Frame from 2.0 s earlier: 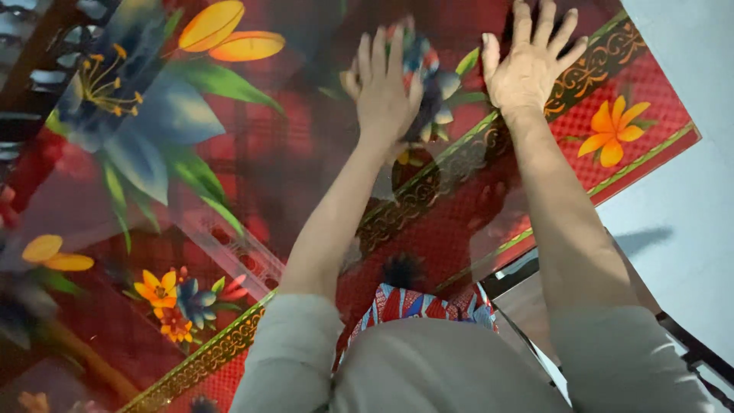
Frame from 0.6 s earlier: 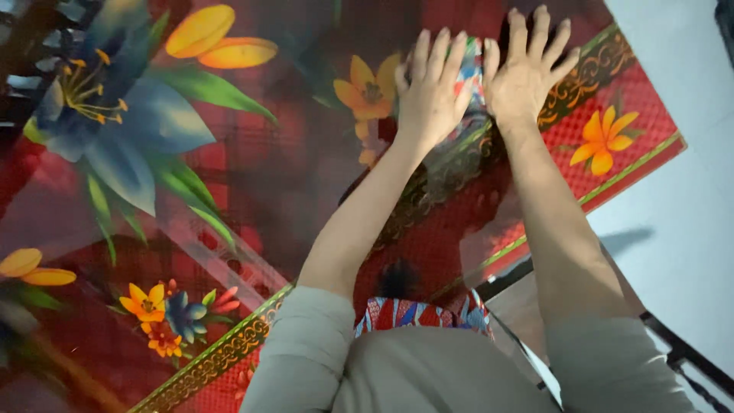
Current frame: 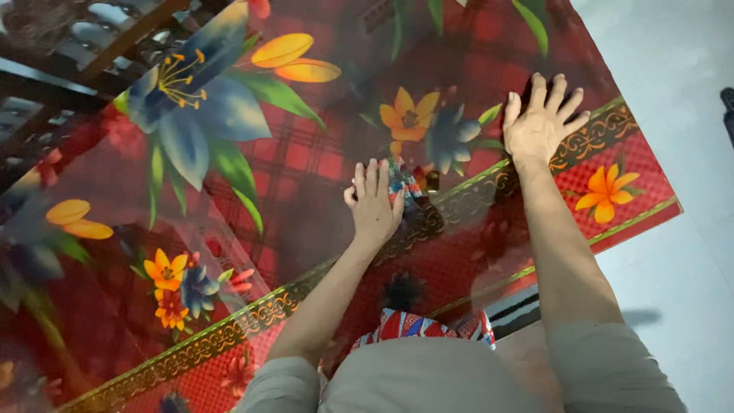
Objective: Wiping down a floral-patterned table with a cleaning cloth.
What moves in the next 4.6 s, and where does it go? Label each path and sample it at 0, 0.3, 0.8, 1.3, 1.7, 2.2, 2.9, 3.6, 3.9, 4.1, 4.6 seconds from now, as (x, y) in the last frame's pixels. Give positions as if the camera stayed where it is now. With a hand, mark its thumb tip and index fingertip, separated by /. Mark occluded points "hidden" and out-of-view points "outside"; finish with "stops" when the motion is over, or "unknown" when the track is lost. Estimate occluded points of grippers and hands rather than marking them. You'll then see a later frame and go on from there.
multicolored patterned cleaning cloth: (392, 187) (412, 167) (471, 125) (473, 6) outside outside outside outside outside outside (245, 57)
left hand: (401, 190)/(384, 160) (422, 169)/(398, 142) (460, 125)/(433, 101) (292, 129)/(251, 134) (300, 127)/(257, 130) (300, 114)/(256, 121) (302, 111)/(257, 119) (307, 115)/(265, 122) (304, 116)/(265, 122) (295, 119)/(256, 127) (312, 120)/(270, 126)
right hand: (512, 95)/(538, 73) (514, 106)/(541, 83) (497, 121)/(517, 92) outside outside outside outside outside outside outside (243, 89)/(225, 51)

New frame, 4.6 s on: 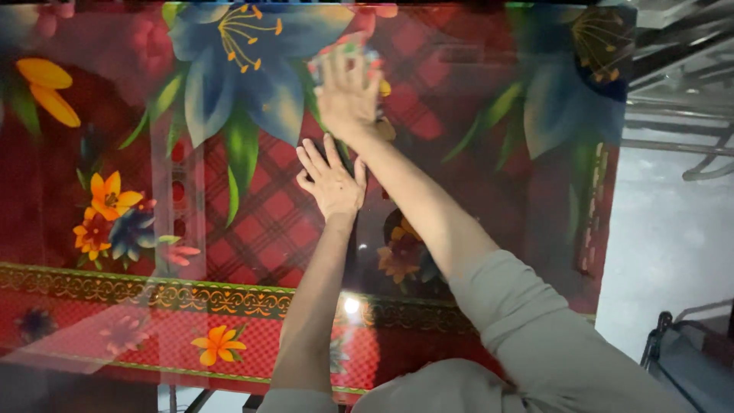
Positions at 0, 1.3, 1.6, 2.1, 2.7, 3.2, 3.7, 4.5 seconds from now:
multicolored patterned cleaning cloth: (346, 69) (437, 102) (406, 115) (442, 48) (479, 122) (467, 126) (541, 145) (548, 201)
left hand: (362, 156)/(323, 135) (353, 152)/(314, 135) (352, 153)/(313, 136) (353, 152)/(316, 133) (354, 148)/(322, 129) (353, 152)/(321, 132) (360, 145)/(328, 123) (348, 141)/(315, 121)
right hand: (324, 90)/(334, 52) (417, 126)/(431, 89) (403, 146)/(394, 114) (417, 75)/(434, 34) (469, 159)/(464, 124) (445, 155)/(452, 120) (518, 180)/(523, 143) (519, 216)/(536, 190)

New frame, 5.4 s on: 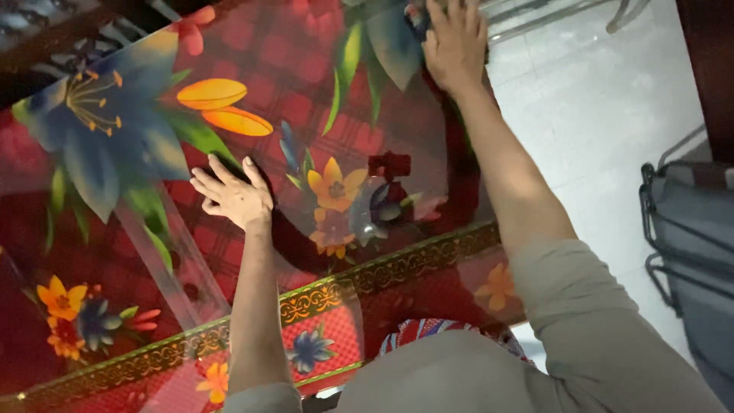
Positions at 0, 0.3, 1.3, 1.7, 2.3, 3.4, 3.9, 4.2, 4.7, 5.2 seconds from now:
multicolored patterned cleaning cloth: (442, 21) (477, 90) (499, 157) (508, 177) (448, 278) (478, 228) (435, 251) (456, 167) (465, 148) (406, 296)
left hand: (246, 158)/(207, 155) (253, 157)/(215, 155) (522, 153)/(520, 127) (530, 193)/(533, 164) (465, 304)/(470, 274) (500, 250)/(501, 219) (462, 269)/(458, 239) (482, 185)/(479, 151) (491, 167)/(484, 133) (437, 310)/(423, 283)
right hand: (431, 34)/(431, 0) (462, 114)/(468, 84) (555, 264)/(553, 268) (557, 269)/(554, 275) (562, 265)/(560, 273) (578, 261)/(575, 268) (581, 255)/(578, 266) (579, 259)/(575, 269) (591, 251)/(588, 260) (595, 241)/(592, 251)

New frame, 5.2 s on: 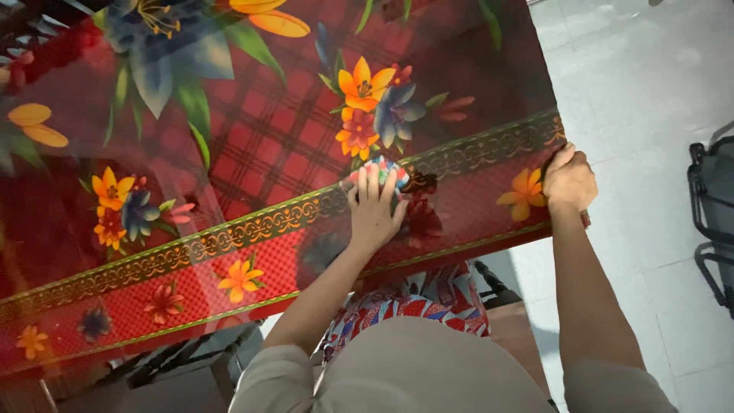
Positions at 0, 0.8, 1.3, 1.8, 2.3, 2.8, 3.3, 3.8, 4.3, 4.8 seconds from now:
multicolored patterned cleaning cloth: (375, 180) outside (385, 78) (362, 134) (358, 1) (275, 97) (278, 219) (239, 104) (241, 77) (293, 152)
left hand: (404, 199)/(392, 167) outside (418, 96)/(401, 57) (395, 147)/(378, 116) (396, 13)/outside (306, 103)/(280, 77) (306, 189)/(279, 176) (274, 103)/(246, 80) (270, 84)/(248, 59) (324, 159)/(304, 134)
right hand: (569, 145)/(567, 162) (571, 146)/(567, 160) (572, 139)/(570, 152) (570, 133)/(569, 150) (530, 89)/(559, 72) (278, 112)/(270, 84) (287, 241)/(275, 214) (245, 116)/(236, 91) (250, 95)/(242, 68) (302, 175)/(295, 144)

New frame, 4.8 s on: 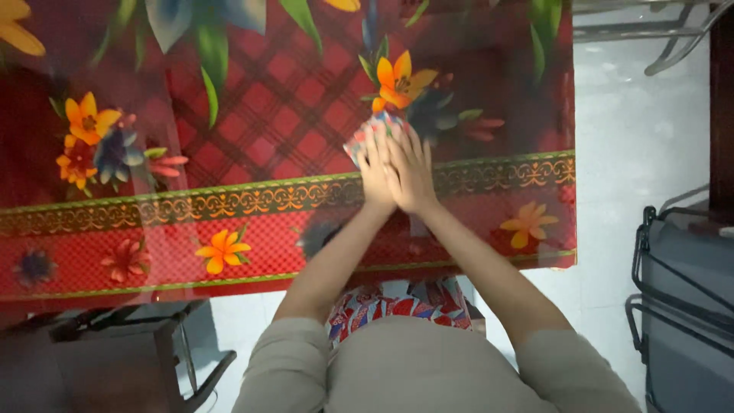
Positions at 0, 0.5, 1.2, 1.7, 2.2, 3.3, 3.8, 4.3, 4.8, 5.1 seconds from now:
multicolored patterned cleaning cloth: (378, 138) (390, 96) (398, 111) (432, 168) (457, 66) (496, 166) (533, 81) (528, 119) (457, 122) (350, 127)
left hand: (402, 155)/(395, 123) (417, 110)/(404, 74) (426, 137)/(420, 101) (449, 181)/(457, 155) (477, 91)/(488, 56) (510, 188)/(526, 160) (543, 105)/(564, 73) (537, 146)/(555, 116) (464, 145)/(474, 115) (370, 150)/(354, 123)
right hand: (384, 164)/(389, 131) (400, 114)/(402, 80) (405, 140)/(413, 108) (434, 181)/(452, 153) (459, 71)/(482, 53) (495, 177)/(520, 161) (544, 86)/(563, 73) (537, 129)/(557, 115) (454, 131)/(473, 112) (347, 140)/(352, 112)

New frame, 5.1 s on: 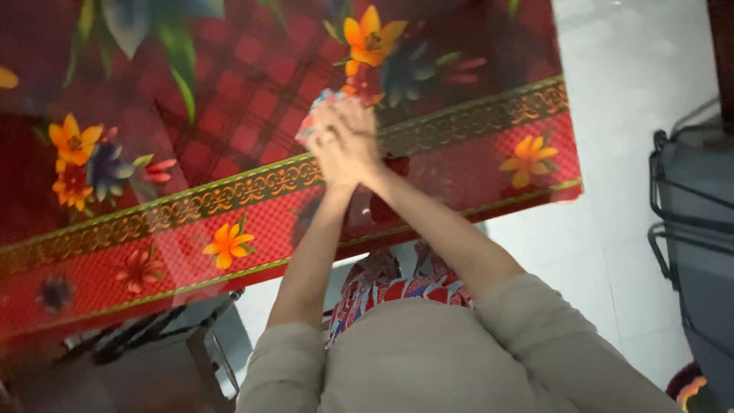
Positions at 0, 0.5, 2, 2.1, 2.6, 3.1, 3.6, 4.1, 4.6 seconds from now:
multicolored patterned cleaning cloth: (329, 118) (487, 93) (611, 82) (618, 86) (408, 124) (543, 113) (562, 117) (423, 147) (656, 161)
left hand: (355, 137)/(335, 111) (488, 102)/(480, 77) (306, 128)/(284, 116) (309, 129)/(286, 117) (310, 128)/(287, 116) (309, 126)/(290, 115) (316, 131)/(293, 119) stops
right hand: (326, 135)/(328, 104) (496, 87)/(496, 73) (586, 98)/(628, 74) (592, 99)/(636, 84) (402, 145)/(423, 117) (525, 137)/(549, 106) (539, 132)/(578, 120) (419, 171)/(434, 142) (634, 170)/(675, 163)

